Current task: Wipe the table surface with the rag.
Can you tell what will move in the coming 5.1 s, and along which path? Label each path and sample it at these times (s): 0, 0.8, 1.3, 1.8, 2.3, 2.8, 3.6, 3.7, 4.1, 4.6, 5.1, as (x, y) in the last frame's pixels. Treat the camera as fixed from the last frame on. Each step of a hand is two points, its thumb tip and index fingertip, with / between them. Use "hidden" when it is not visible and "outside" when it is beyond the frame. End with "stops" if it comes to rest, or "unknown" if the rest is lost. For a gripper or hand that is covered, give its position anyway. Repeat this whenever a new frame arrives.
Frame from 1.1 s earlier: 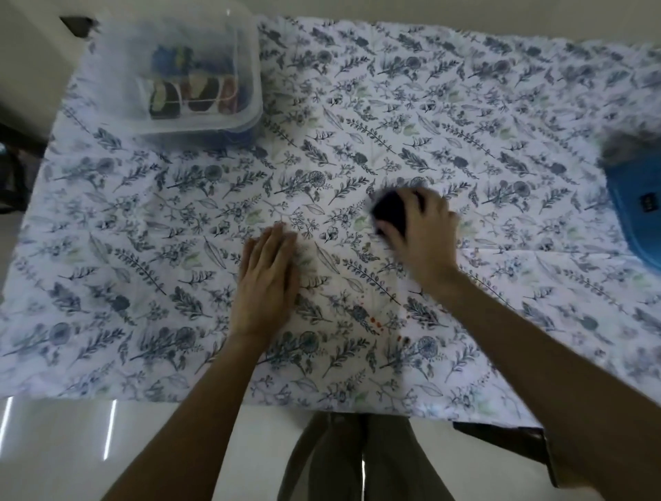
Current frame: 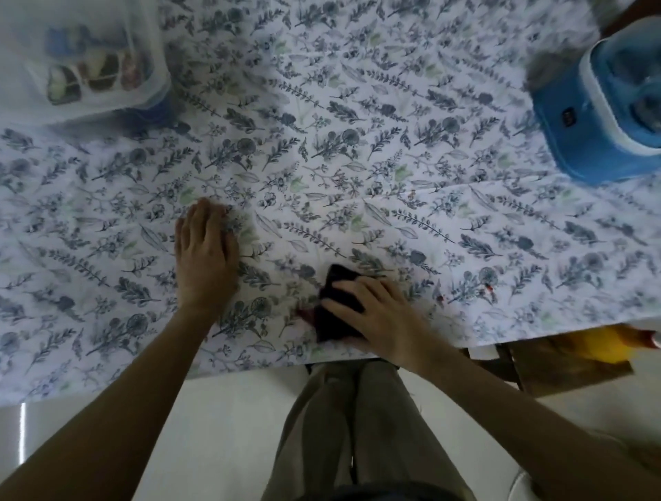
dark rag: (339, 305) (423, 292) (443, 271) (477, 256) (501, 263) (389, 266) (369, 228) (397, 206) (258, 192) (355, 181) (349, 306)
left hand: (225, 232)/(212, 206) (296, 209)/(286, 184) (297, 209)/(285, 183) (294, 210)/(284, 186) (293, 211)/(285, 185) (251, 217)/(241, 188) (245, 213)/(240, 187) (244, 213)/(239, 186) (215, 220)/(194, 196) (203, 230)/(184, 203) (204, 233)/(186, 204)
right hand: (336, 330)/(330, 295) (421, 320)/(414, 282) (434, 293)/(445, 258) (464, 264)/(487, 237) (486, 262)/(510, 236) (386, 288)/(384, 253) (366, 251)/(366, 213) (391, 210)/(399, 178) (257, 211)/(258, 174) (348, 187)/(364, 156) (359, 321)/(348, 283)

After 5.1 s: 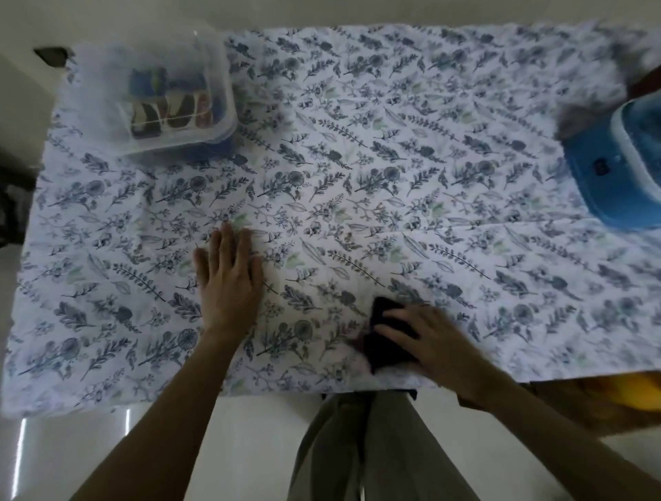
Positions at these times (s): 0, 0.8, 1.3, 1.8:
dark rag: (388, 334) (488, 313) (414, 281) (542, 293)
left hand: (255, 256)/(240, 228) (337, 264)/(333, 237) (342, 264)/(334, 236) (473, 266)/(463, 241)
right hand: (397, 350)/(388, 312) (489, 323)/(496, 289) (412, 303)/(412, 265) (550, 312)/(549, 276)

